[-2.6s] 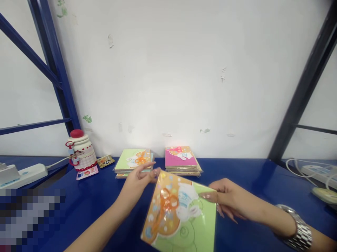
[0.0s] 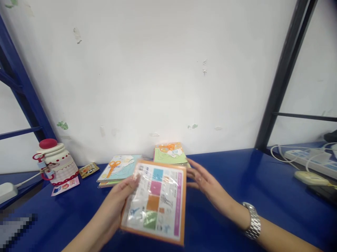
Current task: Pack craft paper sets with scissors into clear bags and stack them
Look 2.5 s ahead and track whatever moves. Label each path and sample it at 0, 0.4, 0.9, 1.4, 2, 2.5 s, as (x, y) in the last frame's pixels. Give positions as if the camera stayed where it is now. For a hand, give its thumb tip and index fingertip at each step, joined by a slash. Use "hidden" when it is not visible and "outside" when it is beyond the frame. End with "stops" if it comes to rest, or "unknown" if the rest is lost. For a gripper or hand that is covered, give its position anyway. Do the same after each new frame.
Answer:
green bagged craft paper set with orange scissors and printed back: (156, 201) (165, 213) (163, 218) (161, 223) (167, 209) (159, 192)
left hand: (144, 178)/(148, 175) (158, 192)/(158, 183) (153, 190)/(157, 181) (149, 189)/(145, 175) (134, 172)/(153, 173) (156, 199)/(161, 185)
right hand: (197, 173)/(187, 159) (184, 193)/(177, 197) (183, 195)/(178, 202) (181, 201)/(177, 208) (188, 182)/(178, 183) (189, 180)/(177, 175)

